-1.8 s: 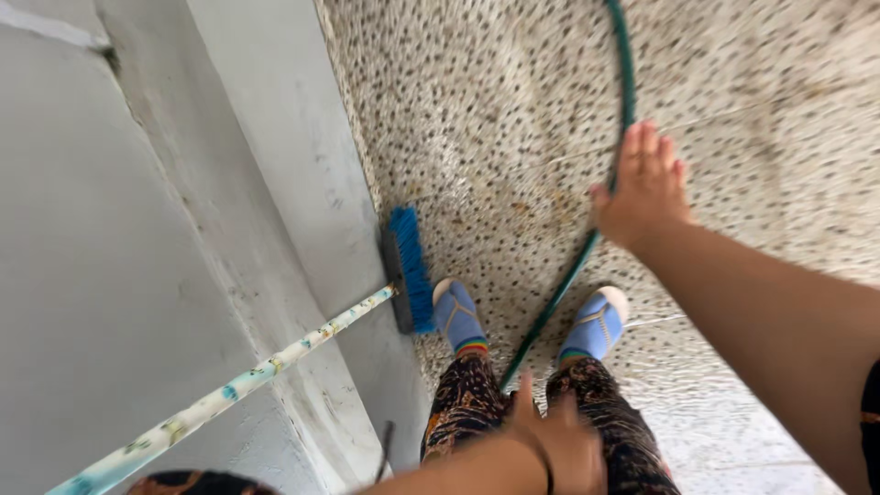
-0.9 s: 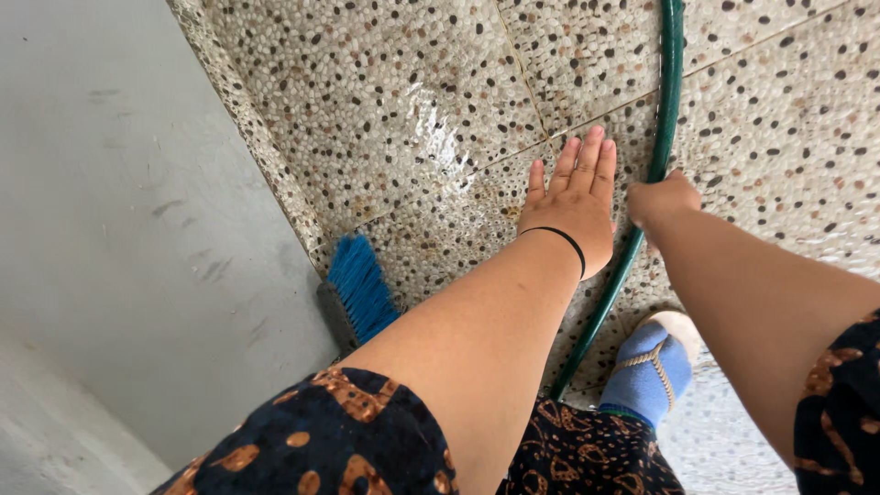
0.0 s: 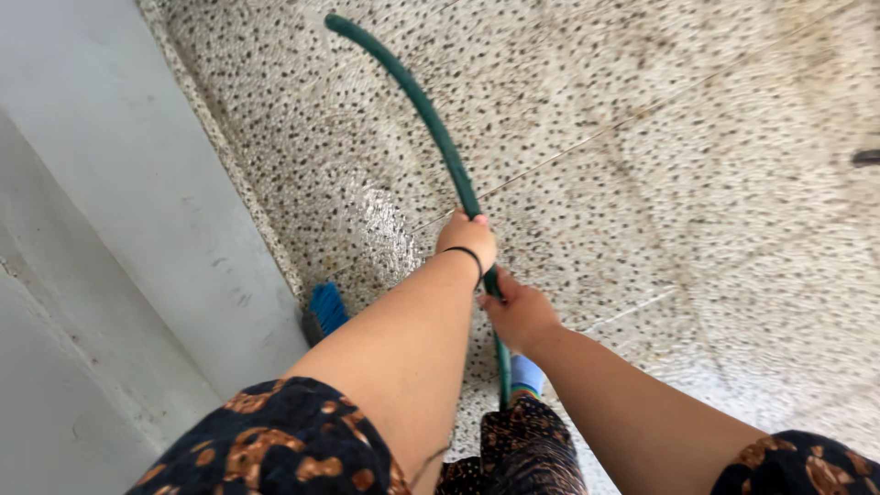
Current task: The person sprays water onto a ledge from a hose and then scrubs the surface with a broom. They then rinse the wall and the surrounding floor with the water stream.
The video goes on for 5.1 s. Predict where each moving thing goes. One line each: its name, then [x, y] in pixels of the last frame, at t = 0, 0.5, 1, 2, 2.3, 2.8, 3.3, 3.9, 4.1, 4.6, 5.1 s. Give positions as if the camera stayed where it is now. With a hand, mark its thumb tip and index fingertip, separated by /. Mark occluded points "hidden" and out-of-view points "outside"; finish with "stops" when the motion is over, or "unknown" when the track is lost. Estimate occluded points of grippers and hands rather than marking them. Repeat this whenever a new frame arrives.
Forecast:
green garden hose: [469, 199] [480, 282] [407, 290] hidden hidden hidden hidden hidden hidden hidden hidden
left hand: [480, 220]/[477, 222] [469, 297]/[453, 270] [389, 276]/[383, 249] unknown
right hand: [480, 303]/[495, 269] [556, 384]/[558, 329] [576, 353]/[579, 311] unknown

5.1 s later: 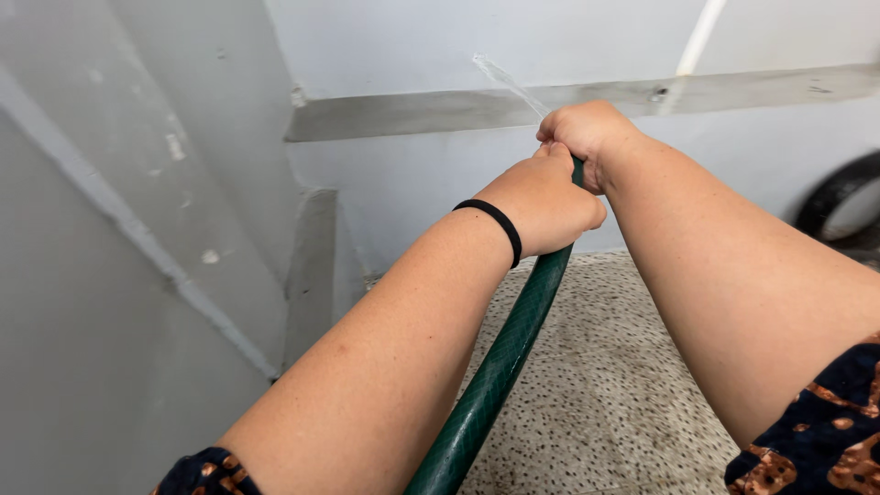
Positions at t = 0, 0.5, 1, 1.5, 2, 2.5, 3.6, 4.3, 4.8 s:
green garden hose: [520, 330] [473, 341] [520, 361] [571, 379] [593, 390] [620, 401] [652, 413] [647, 414] [617, 408]
left hand: [588, 221]/[547, 150] [519, 231]/[468, 157] [600, 258]/[563, 183] [682, 295]/[647, 197] [720, 320]/[686, 221] [761, 338]/[754, 245] [815, 359]/[802, 261] [796, 350]/[791, 260] [739, 345]/[735, 272]
right hand: [543, 128]/[541, 139] [472, 148]/[468, 160] [579, 168]/[573, 178] [685, 196]/[684, 196] [735, 211]/[744, 208] [786, 224]/[797, 223] [853, 237]/[866, 236] [818, 235]/[827, 235] [747, 241]/[739, 244]

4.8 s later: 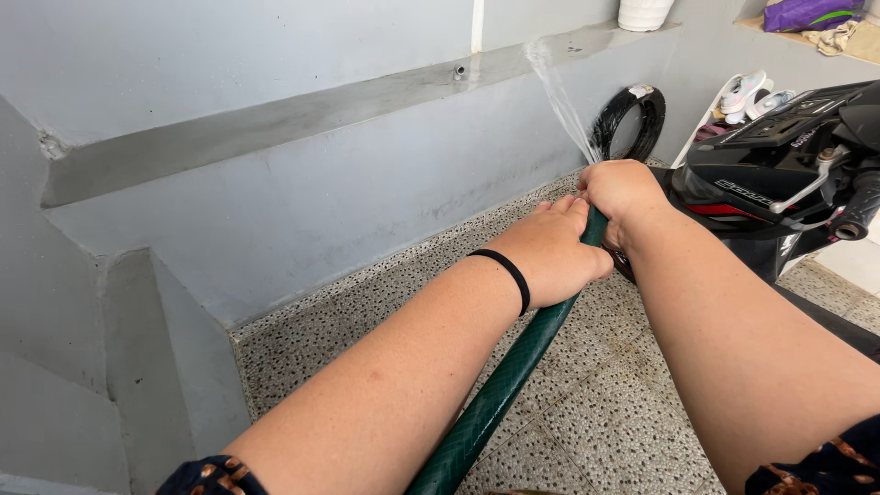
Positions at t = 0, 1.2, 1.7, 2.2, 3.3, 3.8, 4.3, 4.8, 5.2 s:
green garden hose: [525, 353] [547, 350] [554, 349] [567, 355] [536, 357] [501, 359] [481, 362] [493, 360] [488, 358]
left hand: [604, 267]/[584, 205] [648, 259]/[618, 195] [657, 260]/[624, 187] [675, 270]/[645, 196] [616, 265]/[595, 200] [564, 257]/[541, 196] [544, 258]/[517, 211] [563, 257]/[535, 207] [555, 249]/[523, 194]
right hand: [583, 177]/[578, 181] [644, 149]/[658, 136] [652, 150]/[665, 138] [668, 167]/[677, 159] [594, 169]/[592, 172] [532, 180]/[526, 184] [516, 182]/[509, 187] [533, 178]/[526, 183] [525, 177]/[517, 183]

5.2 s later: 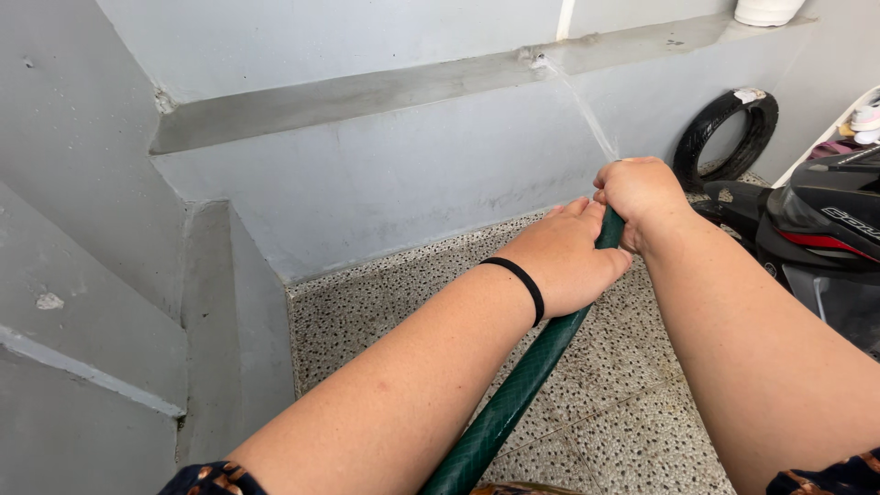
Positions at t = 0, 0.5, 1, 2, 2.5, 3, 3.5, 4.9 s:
green garden hose: [538, 360] [537, 361] [538, 359] [536, 359] [527, 358] [502, 365] [465, 372] [415, 364]
left hand: [628, 259]/[599, 195] [627, 259]/[602, 202] [630, 258]/[602, 204] [625, 250]/[596, 204] [604, 253]/[582, 227] [553, 258]/[530, 230] [496, 263]/[473, 235] [417, 256]/[374, 198]
right hand: [602, 177]/[592, 182] [603, 178]/[592, 183] [604, 176]/[595, 180] [596, 173]/[589, 176] [565, 170]/[562, 172] [507, 182]/[504, 186] [443, 188]/[441, 189] [352, 155]/[353, 137]

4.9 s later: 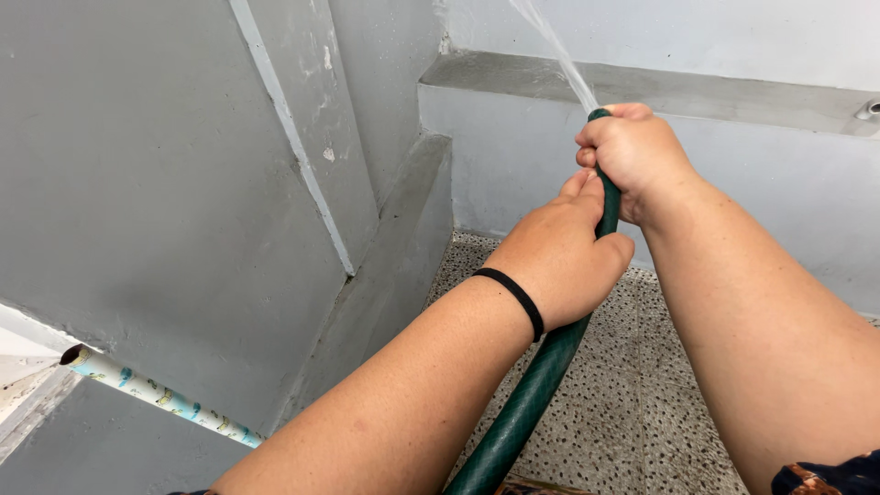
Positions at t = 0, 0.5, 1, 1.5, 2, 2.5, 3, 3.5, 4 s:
green garden hose: [560, 346] [560, 341] [631, 360] [676, 391] [668, 387] [678, 384] [681, 394] [686, 398] [660, 388]
left hand: [615, 246]/[592, 181] [623, 232]/[601, 158] [738, 258]/[726, 171] [807, 321]/[781, 263] [808, 322]/[790, 286] [836, 310]/[837, 240] [848, 328]/[864, 258] [845, 324]/[845, 258] [781, 305]/[760, 253]
right hand: [583, 137]/[590, 120] [601, 116]/[613, 93] [727, 135]/[751, 114] [778, 228]/[769, 229] [802, 235]/[788, 235] [848, 224]/[854, 226] outside [872, 228]/[856, 236] [772, 219]/[760, 227]

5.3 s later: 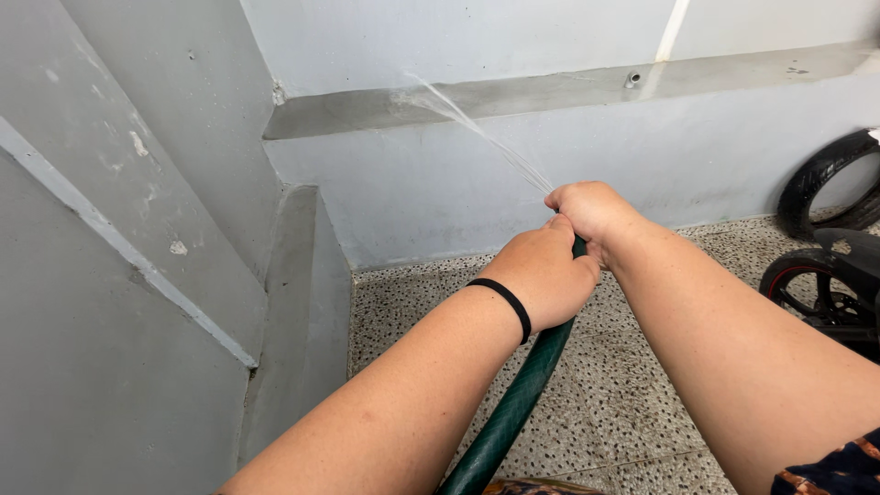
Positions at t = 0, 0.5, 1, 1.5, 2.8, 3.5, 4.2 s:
green garden hose: [540, 362] [538, 364] [535, 366] [521, 364] [494, 360] [328, 298] [260, 323]
left hand: [591, 256]/[559, 232] [587, 260]/[556, 241] [577, 258]/[546, 239] [550, 260]/[525, 252] [540, 260]/[530, 261] [326, 300]/[334, 299] [263, 373]/[275, 362]
right hand: [551, 198]/[550, 210] [542, 204]/[540, 220] [522, 208]/[521, 226] [495, 215]/[497, 234] [508, 183]/[506, 201] [262, 271]/[266, 250] outside

